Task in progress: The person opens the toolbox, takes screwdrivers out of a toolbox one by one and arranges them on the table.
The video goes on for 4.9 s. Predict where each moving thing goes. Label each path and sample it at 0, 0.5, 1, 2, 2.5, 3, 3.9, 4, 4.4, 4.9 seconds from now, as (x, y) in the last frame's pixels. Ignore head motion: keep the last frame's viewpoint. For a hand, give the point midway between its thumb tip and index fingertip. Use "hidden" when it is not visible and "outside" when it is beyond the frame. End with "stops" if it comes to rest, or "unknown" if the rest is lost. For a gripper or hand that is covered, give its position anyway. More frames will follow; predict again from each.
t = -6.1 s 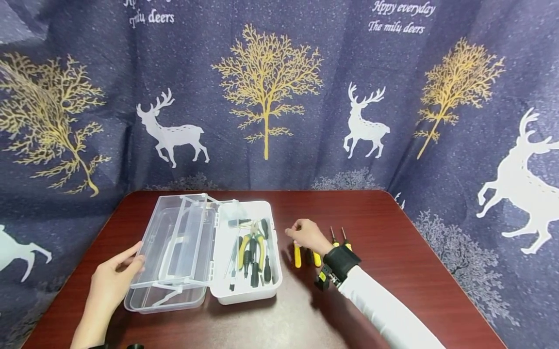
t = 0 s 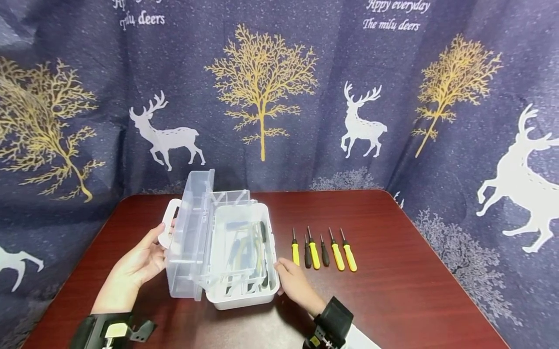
white plastic toolbox with clear lid: (224, 250) (228, 250) (231, 250) (239, 250) (241, 251) (243, 252) stops

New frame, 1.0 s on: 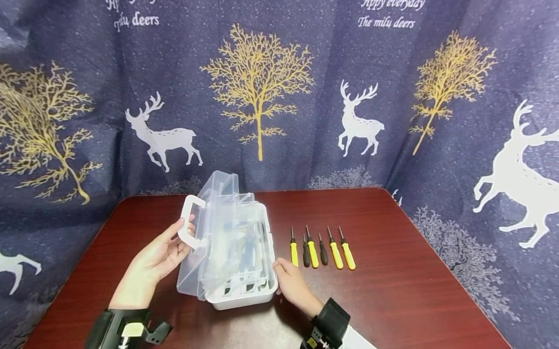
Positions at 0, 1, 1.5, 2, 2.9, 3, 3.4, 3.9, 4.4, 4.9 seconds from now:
white plastic toolbox with clear lid: (229, 250) (237, 250) (239, 251) (241, 252) stops
left hand: (185, 219) (217, 222) (225, 225) (231, 228) (236, 228) (236, 227) (236, 229) (243, 236) (247, 243) (245, 236)

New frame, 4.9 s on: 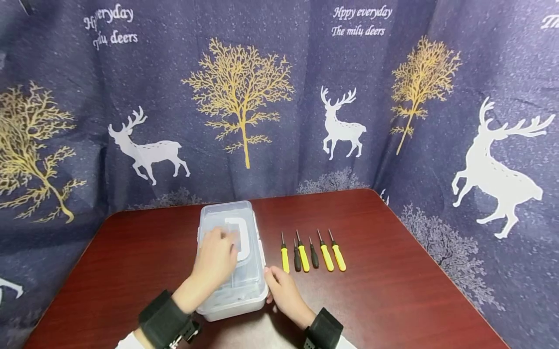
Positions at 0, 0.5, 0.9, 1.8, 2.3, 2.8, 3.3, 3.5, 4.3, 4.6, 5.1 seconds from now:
left hand: (231, 242) (201, 252) stops
right hand: (262, 278) (262, 279) (262, 277) (257, 248) (264, 246) (258, 233) (256, 236) (257, 238) (258, 246) stops

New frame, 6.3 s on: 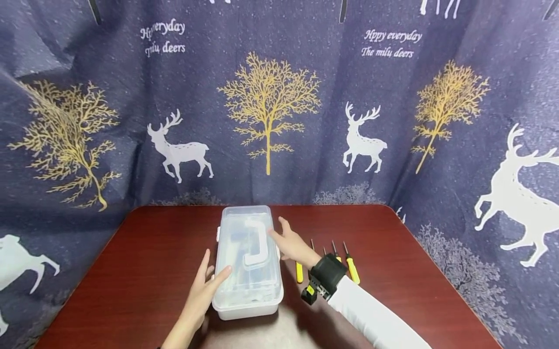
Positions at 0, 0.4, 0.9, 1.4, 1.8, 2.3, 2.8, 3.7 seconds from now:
white plastic toolbox with clear lid: (247, 262) (249, 263) (248, 263) (247, 261) (229, 256) (214, 253) (202, 250) hidden
left hand: (216, 258) (219, 269) (219, 269) (217, 267) (199, 263) (181, 261) (168, 259) unknown
right hand: (272, 226) (267, 232) (267, 232) (265, 231) (248, 227) (234, 224) (224, 222) unknown

